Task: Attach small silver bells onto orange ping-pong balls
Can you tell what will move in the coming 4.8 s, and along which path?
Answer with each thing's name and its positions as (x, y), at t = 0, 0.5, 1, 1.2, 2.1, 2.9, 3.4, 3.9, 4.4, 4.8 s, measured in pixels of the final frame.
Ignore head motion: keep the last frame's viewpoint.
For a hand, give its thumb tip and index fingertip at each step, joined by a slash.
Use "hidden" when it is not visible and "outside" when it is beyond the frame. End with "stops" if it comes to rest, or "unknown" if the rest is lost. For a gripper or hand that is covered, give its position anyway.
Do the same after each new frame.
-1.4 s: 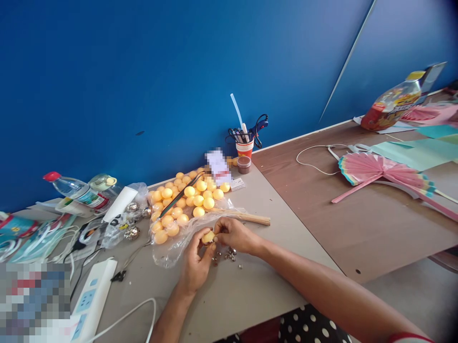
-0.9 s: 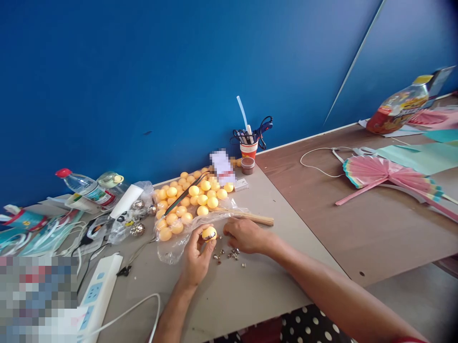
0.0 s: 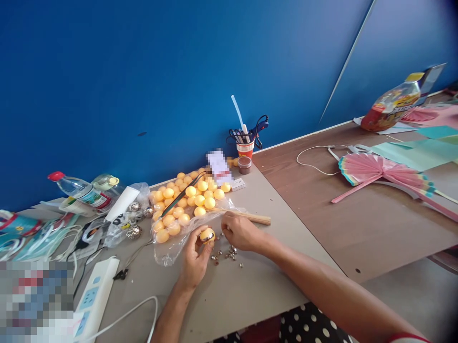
right hand: (228, 230)/(225, 234) (221, 233)/(222, 235) (228, 232)/(222, 227) (225, 230)/(221, 225) (218, 235)/(217, 234) (214, 237)/(217, 236) (214, 236)/(218, 236) (215, 237)/(218, 237) (216, 233)/(220, 230) (226, 243)/(221, 239)

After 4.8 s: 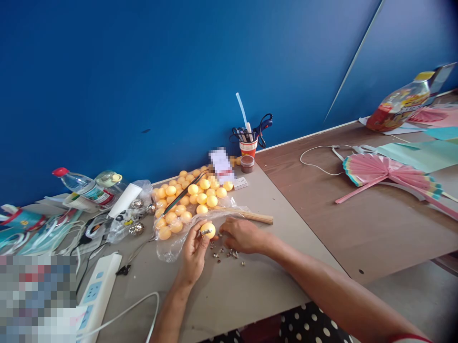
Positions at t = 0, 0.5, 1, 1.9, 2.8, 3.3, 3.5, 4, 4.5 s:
orange ping-pong ball with silver bells: (208, 231) (209, 231) (211, 232) (210, 232) (211, 234) (212, 234) stops
left hand: (207, 234)/(205, 222) (215, 236)/(210, 224) (214, 236)/(210, 224) (213, 236)/(210, 224) (215, 239)/(212, 226) (215, 240)/(213, 227) (215, 240)/(213, 228) (218, 241)/(215, 228) (219, 241)/(217, 229)
right hand: (228, 241)/(223, 237) (224, 241)/(225, 240) (224, 240)/(224, 241) (220, 227)/(221, 227) (216, 235)/(218, 235) (216, 235)/(219, 236) (219, 236)/(219, 237) (220, 235)/(221, 232) (222, 236)/(222, 233)

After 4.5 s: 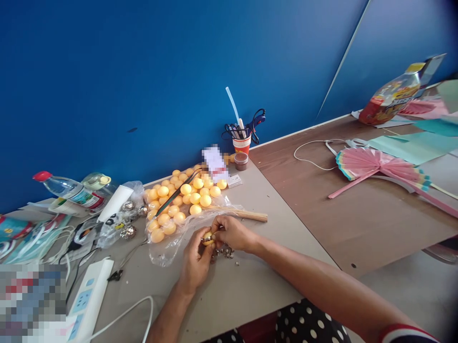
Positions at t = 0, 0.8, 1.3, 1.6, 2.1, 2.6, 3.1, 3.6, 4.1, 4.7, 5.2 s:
orange ping-pong ball with silver bells: (208, 238) (197, 235) (198, 233) (196, 233) (196, 234) (200, 235) stops
small silver bell: hidden hidden hidden hidden (213, 226) (210, 230) (208, 227) (208, 234) stops
left hand: (213, 242)/(210, 229) (201, 236)/(199, 229) (201, 235)/(200, 228) (200, 234)/(198, 228) (202, 237)/(196, 226) (205, 238)/(200, 227) (205, 239)/(200, 227) (206, 239)/(201, 227) (206, 239)/(201, 227) (209, 241)/(205, 229) (208, 241)/(204, 228)
right hand: (216, 237)/(215, 234) (228, 240)/(223, 242) (224, 239)/(219, 241) (220, 229)/(212, 231) (221, 224)/(214, 228) (211, 231)/(211, 229) (212, 229)/(210, 227) (208, 235)/(212, 236) (210, 234)/(213, 232) (208, 237)/(212, 237) (207, 237)/(213, 237)

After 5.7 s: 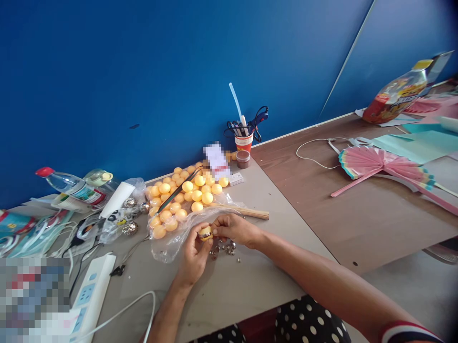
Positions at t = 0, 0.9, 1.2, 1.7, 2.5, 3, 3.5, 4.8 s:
left hand: (210, 238)/(207, 226) (213, 242)/(210, 228) (207, 238)/(203, 226) (210, 236)/(207, 223) (210, 237)/(207, 224) (209, 239)/(207, 226) (211, 236)/(207, 223) (199, 230)/(196, 219)
right hand: (207, 233)/(216, 236) (217, 233)/(220, 238) (216, 229)/(220, 232) (210, 230)/(216, 232) (212, 234)/(216, 236) (212, 233)/(215, 233) (215, 224)/(219, 223) (218, 230)/(219, 232)

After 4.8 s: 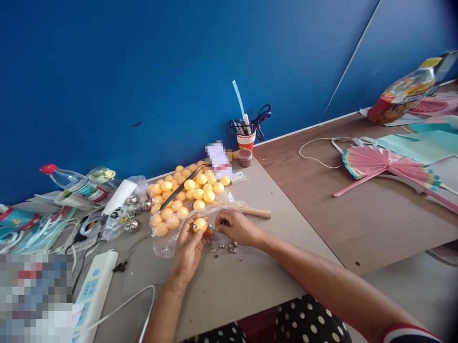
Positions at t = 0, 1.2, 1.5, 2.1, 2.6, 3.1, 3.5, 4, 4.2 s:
orange ping-pong ball with silver bells: (200, 226) (206, 228) stops
left hand: (201, 228)/(198, 217) (212, 233)/(208, 220) (212, 233)/(207, 220) (211, 234)/(206, 219) (211, 233)/(206, 220) (211, 233)/(207, 221) (210, 233)/(208, 222) (211, 234)/(208, 222) (210, 232)/(204, 220)
right hand: (220, 228)/(220, 230) (219, 228)/(217, 225) (216, 223)/(219, 220) (215, 231)/(216, 229) (218, 232)/(214, 232) (215, 233)/(214, 233) (215, 234)/(215, 234) (215, 234)/(218, 232) (223, 223)/(222, 216)

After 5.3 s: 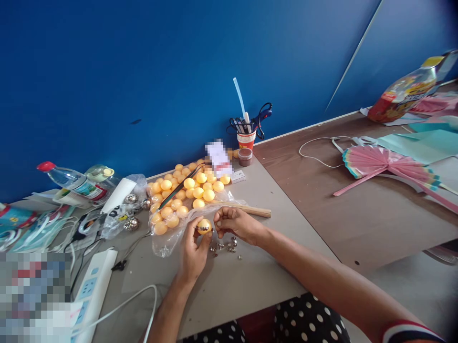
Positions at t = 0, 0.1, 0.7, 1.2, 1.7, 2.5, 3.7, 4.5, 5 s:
left hand: (209, 231)/(202, 219) (209, 231)/(203, 219) (211, 232)/(204, 219) (210, 232)/(205, 219) (209, 234)/(206, 222) (213, 233)/(208, 220) (203, 227)/(201, 220) stops
right hand: (215, 227)/(217, 221) (215, 227)/(217, 221) (215, 230)/(215, 229) (216, 232)/(214, 232) (214, 234)/(215, 234) (216, 227)/(220, 226) (221, 242)/(219, 243) (219, 240)/(217, 241) (221, 226)/(219, 227)

